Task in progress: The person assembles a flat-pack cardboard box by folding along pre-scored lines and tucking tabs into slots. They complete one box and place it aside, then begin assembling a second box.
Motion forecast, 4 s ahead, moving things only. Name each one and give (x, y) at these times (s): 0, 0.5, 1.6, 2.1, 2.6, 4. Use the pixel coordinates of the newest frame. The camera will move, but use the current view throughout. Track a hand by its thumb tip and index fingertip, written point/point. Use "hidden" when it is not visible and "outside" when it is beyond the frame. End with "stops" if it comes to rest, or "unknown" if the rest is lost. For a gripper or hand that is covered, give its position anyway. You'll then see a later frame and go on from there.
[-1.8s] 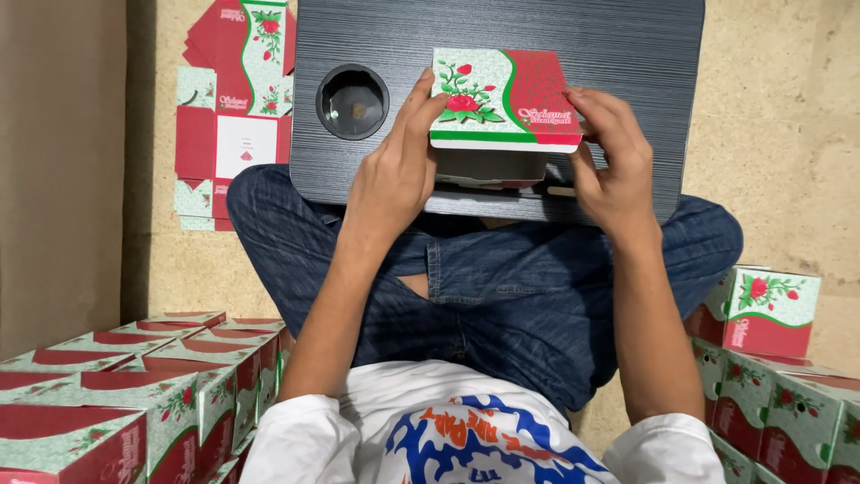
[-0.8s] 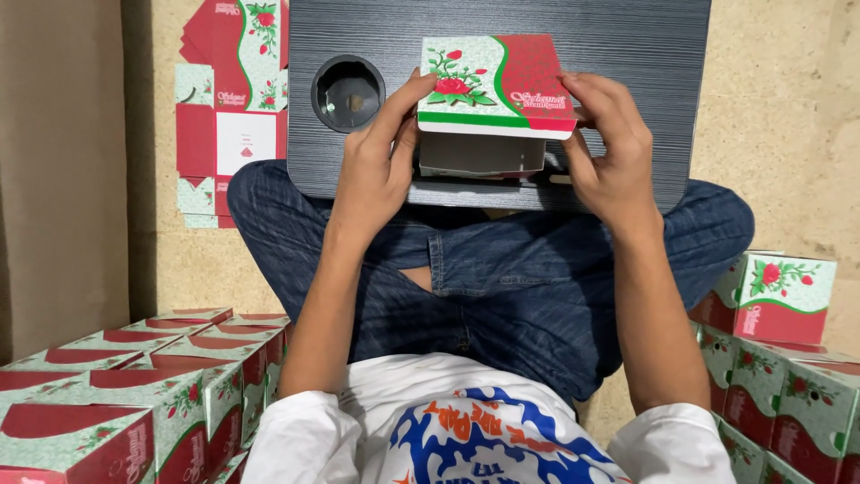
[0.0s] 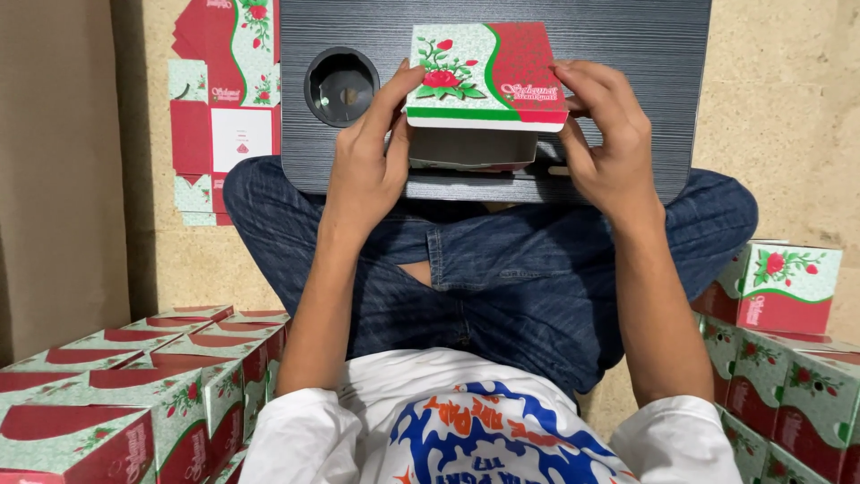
red and green floral cardboard box: (481, 91) (482, 92) (485, 88) (503, 91) (528, 93) (546, 80)
left hand: (403, 120)/(419, 72) (427, 154)/(424, 91) (442, 157)/(427, 97) (451, 148)/(414, 62) (483, 164)/(447, 87) (500, 161)/(451, 85)
right hand: (562, 107)/(562, 69) (542, 138)/(553, 82) (550, 136)/(547, 106) (585, 124)/(585, 93) (511, 171)/(529, 164) (532, 149)/(537, 153)

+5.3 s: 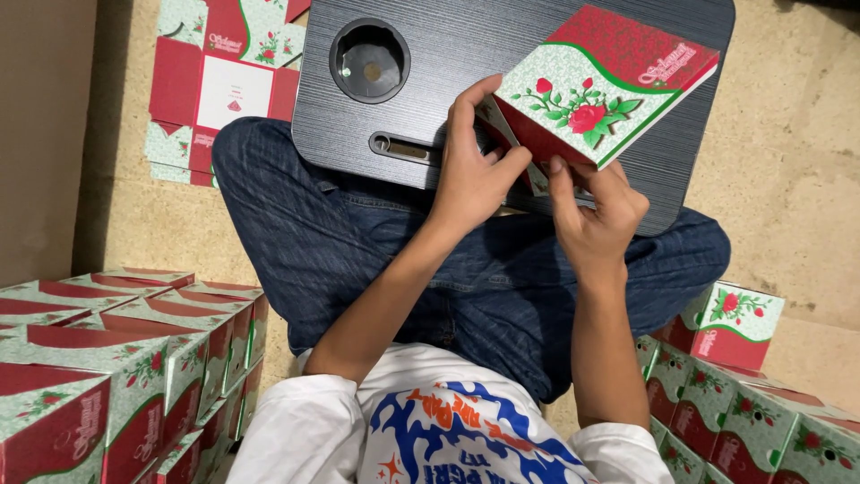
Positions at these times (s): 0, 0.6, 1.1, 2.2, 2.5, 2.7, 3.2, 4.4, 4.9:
red and green floral cardboard box: (591, 98) (583, 106) (581, 108) (545, 121) (544, 120) (574, 141) (788, 313) (773, 328) (778, 343)
left hand: (522, 151)/(500, 81) (522, 128)/(496, 61) (537, 184)/(512, 85) (490, 183)/(487, 128) (489, 183)/(479, 133) (490, 200)/(493, 141) (471, 173)/(462, 141) (471, 172)/(465, 140) (324, 96)/(314, 73)
right hand: (560, 162)/(562, 166) (590, 211)/(575, 213) (677, 134)/(673, 98) (566, 193)/(574, 170) (533, 200)/(572, 157) (558, 209)/(597, 178) (740, 320)/(771, 334) (732, 304)/(739, 286) (734, 284)/(774, 264)

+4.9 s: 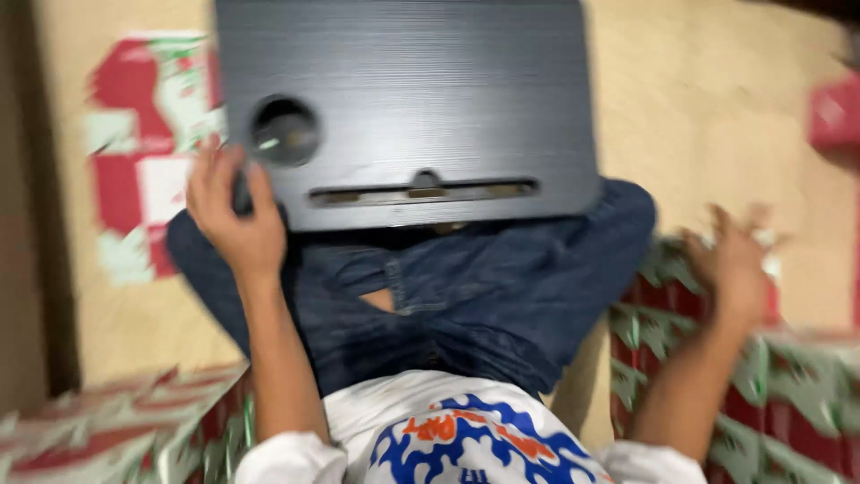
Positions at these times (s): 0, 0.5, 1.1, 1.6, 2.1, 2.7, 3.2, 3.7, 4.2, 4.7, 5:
flat floral cardboard box blank: (155, 164) (155, 164) (148, 158) (59, 23) (403, 102) (438, 104) (407, 115) (409, 112) (408, 113) (410, 116) (417, 117)
left hand: (256, 166)/(241, 149) (241, 169)/(209, 146) (215, 163)/(211, 148) (86, 8)/outside (440, 195)/(405, 175) (463, 146)/(443, 109) (503, 91)/(495, 57) (499, 86)/(495, 55) (497, 87)/(493, 54) stops
right hand: (679, 235)/(709, 208) (534, 202)/(543, 172) (533, 203)/(546, 175) (531, 204)/(545, 176) (540, 201)/(548, 176) (569, 160)/(566, 134) (521, 147)/(506, 129) (529, 59)/(540, 51) (521, 106)/(543, 99) (522, 159)/(530, 128) (506, 149)/(506, 133)

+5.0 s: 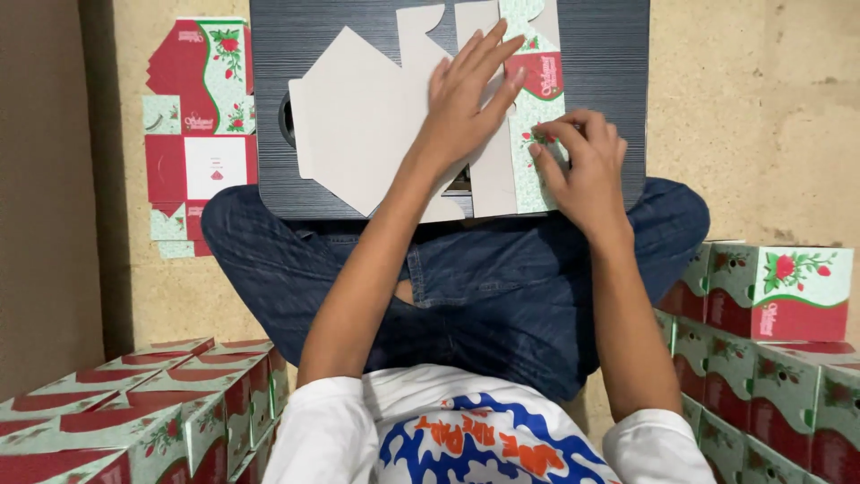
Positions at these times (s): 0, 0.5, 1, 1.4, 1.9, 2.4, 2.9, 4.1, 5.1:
flat floral cardboard box blank: (433, 114) (434, 115) (455, 116) (501, 126) (451, 124) (455, 117) (456, 118) (450, 114) (451, 97)
left hand: (520, 81)/(528, 47) (513, 132)/(520, 100) (475, 133)/(468, 99) (502, 144)/(493, 86) (355, 75)/(353, 45) (468, 114)/(456, 77) (478, 121)/(471, 76) (482, 111)/(470, 69) (483, 199)/(479, 159)
right hand: (534, 146)/(535, 129) (620, 106)/(618, 98) (611, 107)/(611, 92) (620, 101)/(605, 94) (478, 160)/(472, 125) (513, 144)/(521, 117) (529, 97)/(522, 76) (497, 204)/(514, 148) (446, 211)/(457, 158)

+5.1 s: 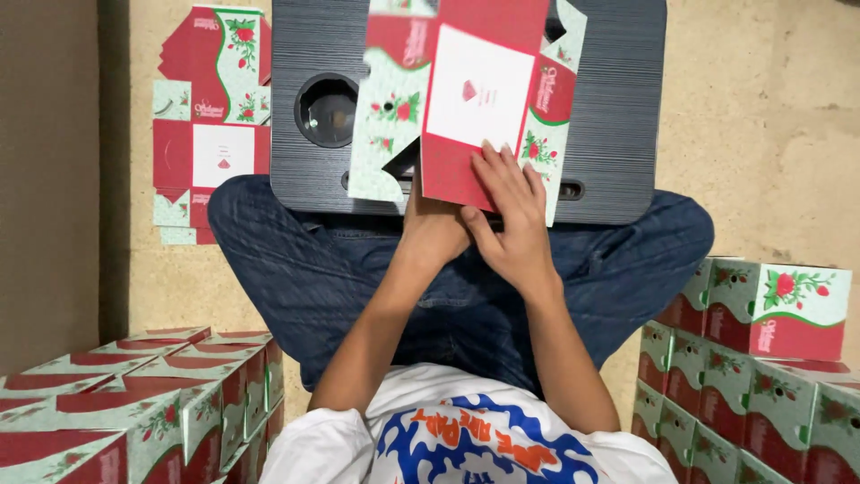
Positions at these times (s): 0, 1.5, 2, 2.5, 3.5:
flat floral cardboard box blank: (470, 97) (460, 97) (460, 96) (454, 107) (375, 88)
left hand: (494, 200)/(492, 161) (536, 101)/(543, 61) (534, 101)/(542, 62) (464, 126)/(451, 109) (293, 176)/(273, 169)
right hand: (460, 209)/(474, 157) (570, 56)/(588, 47) (565, 141)/(583, 131) (532, 214)/(546, 179) (529, 230)/(531, 192)

